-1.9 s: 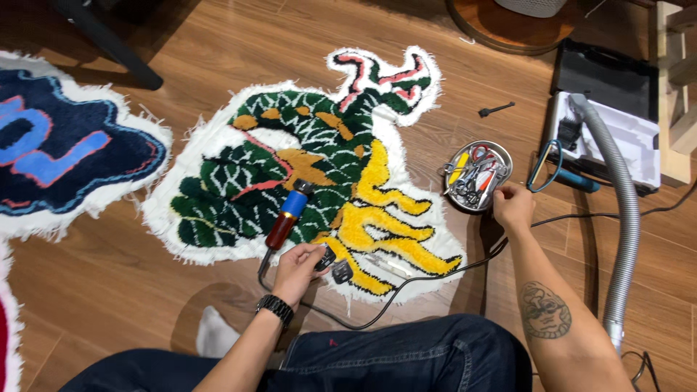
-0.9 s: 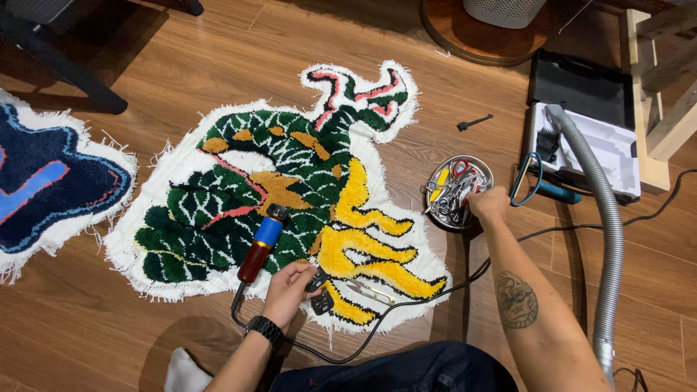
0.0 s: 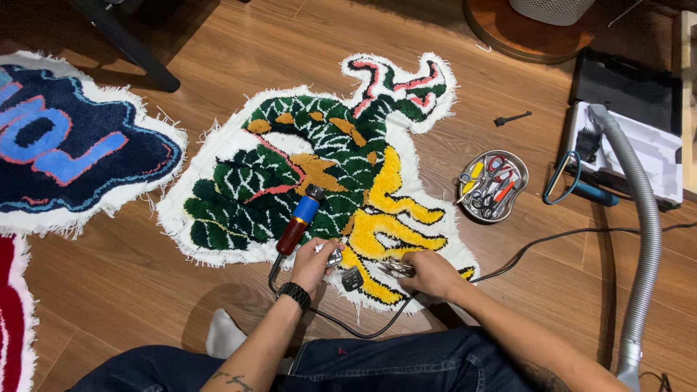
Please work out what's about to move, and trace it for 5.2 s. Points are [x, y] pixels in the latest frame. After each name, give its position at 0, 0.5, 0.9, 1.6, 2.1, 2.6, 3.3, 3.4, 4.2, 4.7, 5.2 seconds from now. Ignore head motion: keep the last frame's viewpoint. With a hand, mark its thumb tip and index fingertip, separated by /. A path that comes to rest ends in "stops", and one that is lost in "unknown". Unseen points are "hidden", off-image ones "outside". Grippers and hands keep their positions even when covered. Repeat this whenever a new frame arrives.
black and white clipper blade head: [331, 255] [341, 253] [347, 239] [351, 232] [352, 233] [353, 237] [358, 242] [359, 239] [363, 246] [361, 250] [367, 247]
long steel ring-handled scissors: [400, 268] [484, 209] [481, 210] [418, 219] [421, 226] [424, 229] [429, 230] [430, 228] [423, 232] [421, 234] [428, 234]
flat steel tweezers: [393, 271] [477, 216] hidden hidden hidden hidden hidden hidden hidden hidden hidden
left hand: [338, 243]/[338, 249] [342, 240]/[344, 240] [351, 241]/[351, 228] [358, 238]/[357, 217] [361, 242]/[360, 218] [363, 245]/[361, 215] [369, 253]/[370, 221] [371, 250]/[372, 219] [355, 232]/[367, 225] [355, 236]/[367, 229] [365, 239]/[373, 227]
right hand: [400, 283]/[406, 272] [476, 211]/[484, 219] [491, 184]/[472, 190] [401, 219]/[397, 213] [402, 226]/[403, 218] [402, 231]/[403, 223] [394, 239]/[393, 230] [402, 233]/[400, 226] [398, 236]/[397, 229] [395, 236]/[393, 230] [402, 235]/[399, 228]

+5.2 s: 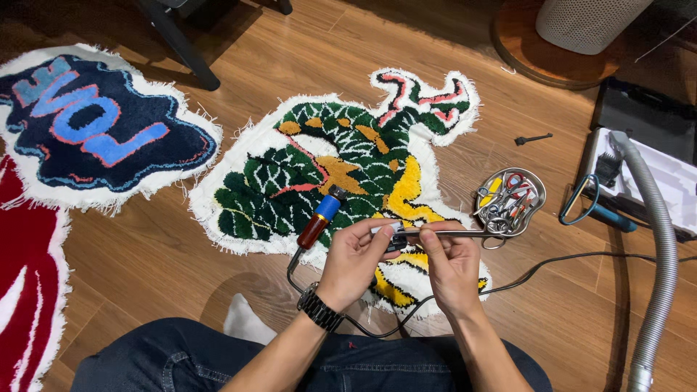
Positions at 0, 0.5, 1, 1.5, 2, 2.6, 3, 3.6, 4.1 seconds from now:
black and white clipper blade head: [393, 238] [392, 245] [389, 249] [383, 239] [365, 230] [371, 230] [375, 231] [378, 232] [381, 232]
long steel ring-handled scissors: [451, 233] [446, 233] [441, 235] [438, 234] [421, 236] [431, 243] [433, 246] [441, 243] [437, 239]
left hand: [392, 230]/[399, 221] [389, 232]/[398, 224] [382, 233]/[393, 227] [380, 228]/[389, 221] [378, 232]/[378, 220] [373, 224]/[383, 215] [377, 226]/[387, 216] [380, 230]/[389, 216] [386, 245]/[391, 212]
right hand: [425, 232]/[423, 225] [424, 234]/[423, 228] [420, 235]/[419, 230] [416, 234]/[415, 228] [393, 254]/[399, 281] [398, 243]/[393, 232] [401, 239]/[397, 237] [399, 237]/[391, 229] [405, 237]/[394, 228]

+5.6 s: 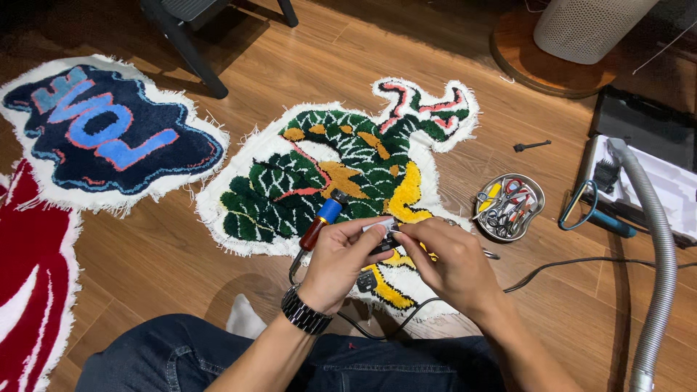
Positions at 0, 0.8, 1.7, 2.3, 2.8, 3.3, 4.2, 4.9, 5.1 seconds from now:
black and white clipper blade head: [381, 235] [379, 243] [378, 249] [378, 248] [387, 244] [389, 246] [396, 244] [395, 239] [390, 236]
long steel ring-handled scissors: [441, 244] [433, 253] [432, 258] [432, 258] [442, 263] [456, 255] [456, 262] [454, 254] [451, 253]
left hand: [385, 228]/[391, 215] [379, 235]/[387, 225] [381, 239]/[389, 235] [380, 241]/[389, 235] [389, 243]/[397, 228] [393, 244]/[402, 233] [398, 240]/[405, 224] [394, 254]/[387, 228] [383, 237]/[392, 227]
right hand: [401, 236]/[391, 233] [395, 244]/[386, 242] [391, 257]/[392, 249] [392, 255]/[393, 248] [404, 254]/[404, 246] [407, 258]/[410, 246] [416, 252]/[412, 237] [422, 239]/[418, 228] [414, 246]/[405, 236]

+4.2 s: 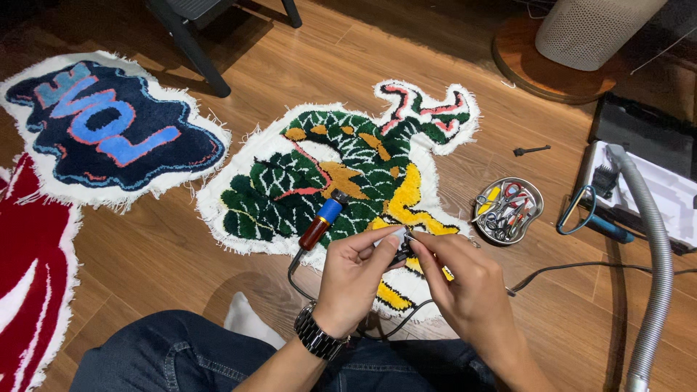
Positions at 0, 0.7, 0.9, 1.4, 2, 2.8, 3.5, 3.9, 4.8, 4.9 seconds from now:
black and white clipper blade head: [396, 245] [395, 239] [390, 237] [382, 223] [392, 217] [392, 221] [394, 216] [397, 220] [398, 228] [398, 228]
long steel ring-handled scissors: [455, 264] [454, 255] [451, 254] [453, 245] [463, 242] [456, 248] [461, 246] [461, 249] [453, 259] [453, 259]
left hand: [398, 241]/[405, 225] [394, 254]/[388, 229] [384, 238]/[393, 227] [388, 237]/[394, 218] [390, 230]/[389, 193] [390, 234]/[393, 194] [394, 234]/[393, 185] [395, 239]/[399, 192] [396, 247]/[402, 202] [397, 247]/[404, 201]
right hand: [416, 253]/[412, 237] [422, 240]/[418, 229] [414, 247]/[405, 236] [410, 247]/[409, 233] [420, 236]/[410, 231] [414, 239]/[406, 238] [408, 234]/[405, 229] [409, 237]/[404, 240] [409, 242]/[404, 249] [408, 242]/[404, 251]

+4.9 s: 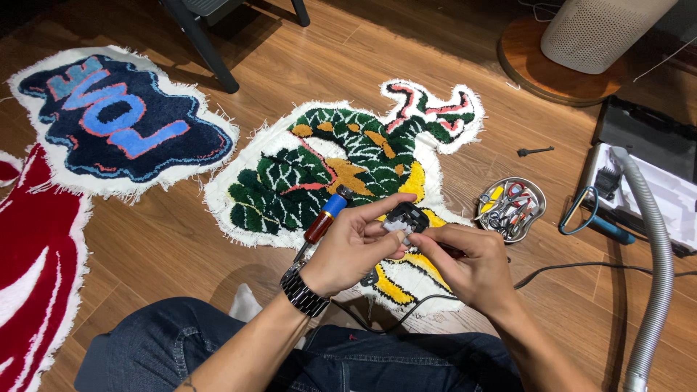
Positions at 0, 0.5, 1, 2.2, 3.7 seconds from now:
long steel ring-handled scissors: [457, 252] [461, 257] [459, 259] [449, 272] [448, 242]
left hand: [403, 239]/[410, 195] [403, 239]/[417, 191] [405, 244]/[424, 197] [399, 247]/[417, 203] [403, 257]/[406, 201]
right hand: [413, 234]/[409, 242] [419, 242]/[411, 252] [422, 243]/[417, 264] [421, 247]/[417, 271] [416, 231]/[414, 224]

